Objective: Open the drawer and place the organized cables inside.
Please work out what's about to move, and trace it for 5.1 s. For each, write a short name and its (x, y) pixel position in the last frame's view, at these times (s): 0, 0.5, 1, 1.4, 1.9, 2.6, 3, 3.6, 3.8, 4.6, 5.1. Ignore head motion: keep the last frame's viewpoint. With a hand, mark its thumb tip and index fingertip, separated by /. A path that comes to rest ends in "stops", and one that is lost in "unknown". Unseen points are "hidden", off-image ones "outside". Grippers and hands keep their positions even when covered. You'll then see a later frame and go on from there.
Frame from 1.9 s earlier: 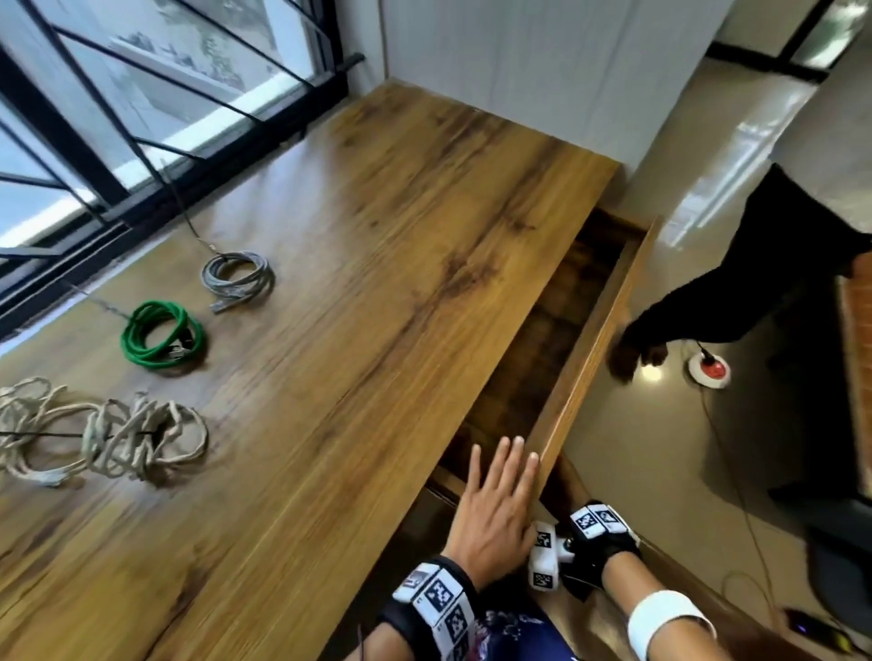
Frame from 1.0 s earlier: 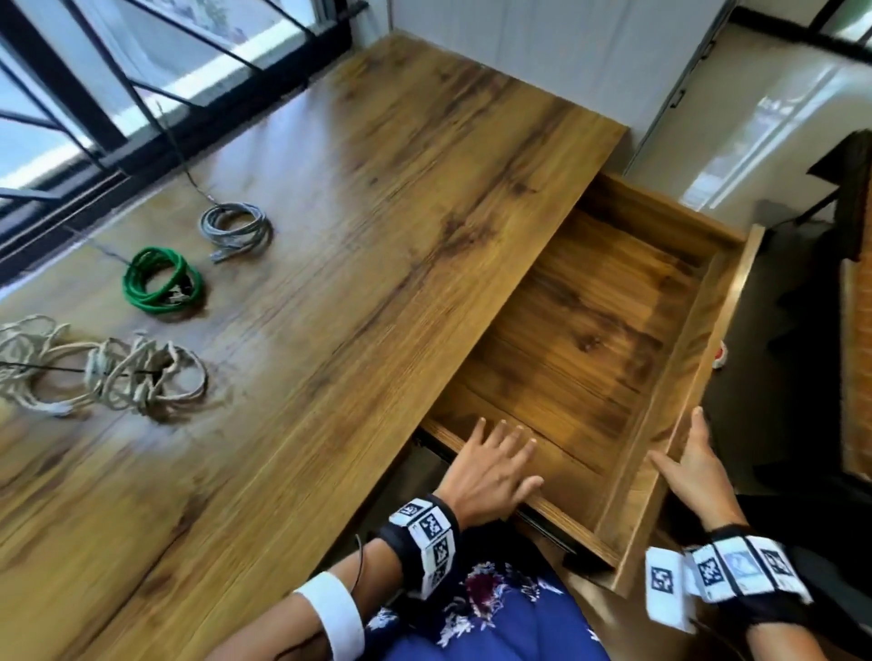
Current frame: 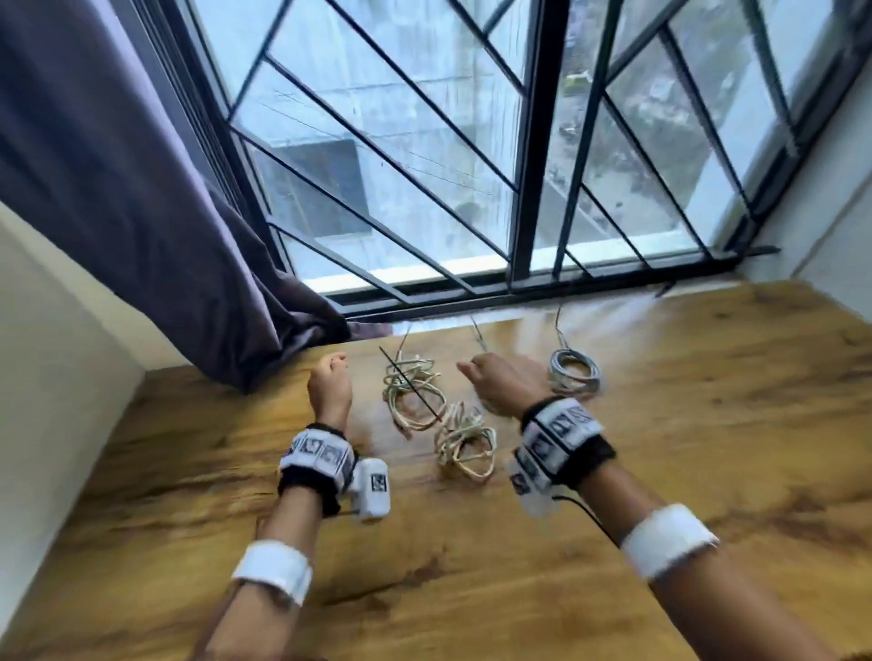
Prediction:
loosely coiled white cable: (411, 391) (422, 396) (417, 405) (397, 413) (393, 417) (390, 428) (391, 418) (387, 409) (388, 409) (371, 430) (351, 425)
left hand: (336, 368)/(348, 364) (403, 372)/(393, 391) (415, 402)/(397, 396) (392, 395)/(388, 390) (383, 401)/(377, 395) (387, 402)/(385, 395) (393, 394)/(384, 398) (384, 397)/(376, 395) (385, 398)/(376, 397) (352, 429)/(340, 421) (319, 424)/(317, 417)
right hand: (465, 366)/(480, 383) (451, 404)/(469, 393) (434, 354)/(416, 343) (402, 410)/(397, 391) (392, 411)/(404, 420) (394, 395)/(397, 405) (391, 385)/(393, 392) (390, 387)/(391, 398) (385, 383)/(387, 393) (471, 437)/(476, 413) (479, 437)/(483, 420)

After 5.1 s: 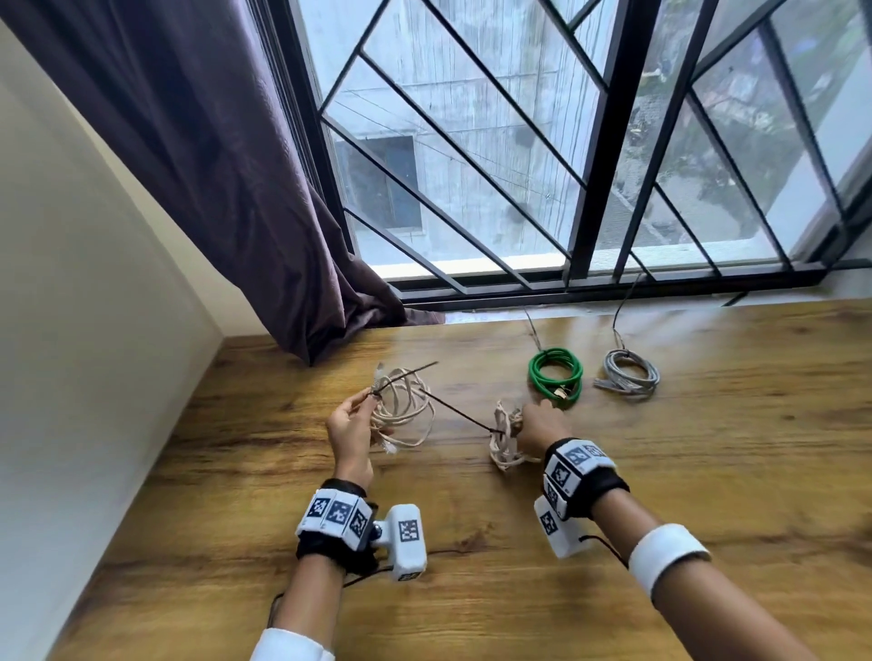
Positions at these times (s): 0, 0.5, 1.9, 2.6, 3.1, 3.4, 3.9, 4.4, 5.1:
loosely coiled white cable: (402, 406) (519, 454) outside hidden hidden hidden outside stops
bundled white cable: (508, 438) (603, 503) outside outside stops
coiled green cable: (555, 375) (555, 375) (555, 375) (555, 375) (550, 384) (556, 389) (765, 641) outside outside
coiled grey cable: (629, 373) (629, 373) (629, 373) (629, 373) (626, 375) (646, 386) outside outside outside
left hand: (372, 401)/(370, 395) (485, 433)/(490, 427) outside (724, 509)/(752, 515) (541, 359)/(520, 361) (545, 378)/(541, 373) (746, 590)/(751, 583) outside outside
right hand: (524, 432)/(528, 417) (604, 479)/(606, 483) outside (841, 506)/(844, 493) (646, 369)/(669, 374) (664, 391)/(668, 391) outside outside outside

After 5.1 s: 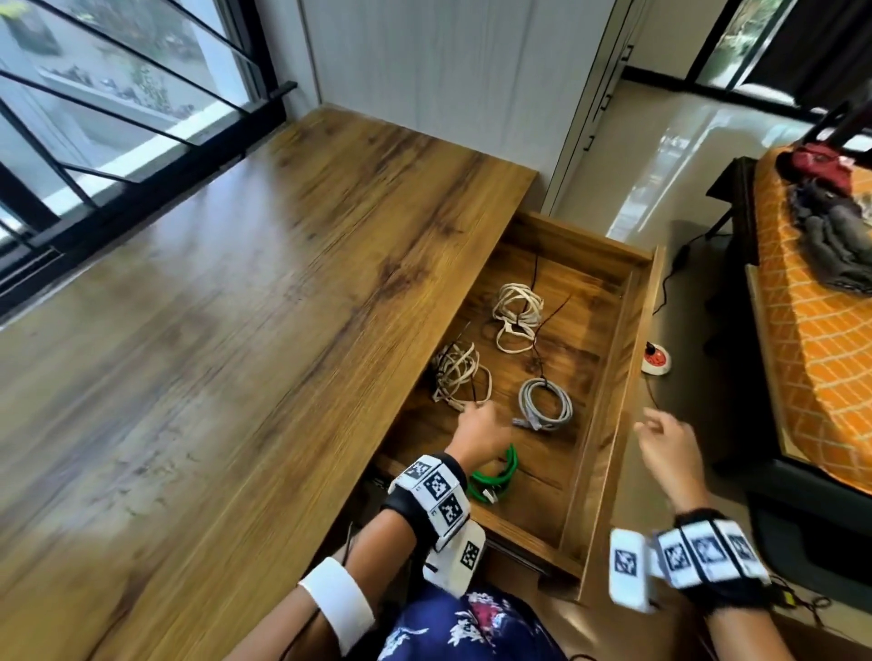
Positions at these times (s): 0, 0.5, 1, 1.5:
wooden drawer: (531, 388) (514, 370) (475, 336) (486, 266)
left hand: (505, 430)/(497, 412) (544, 515)/(520, 443) (440, 460)/(377, 395) (403, 472)/(390, 415)
right hand: (634, 420)/(639, 408) (576, 424)/(561, 444) (473, 397)/(465, 406) (440, 379)/(412, 354)

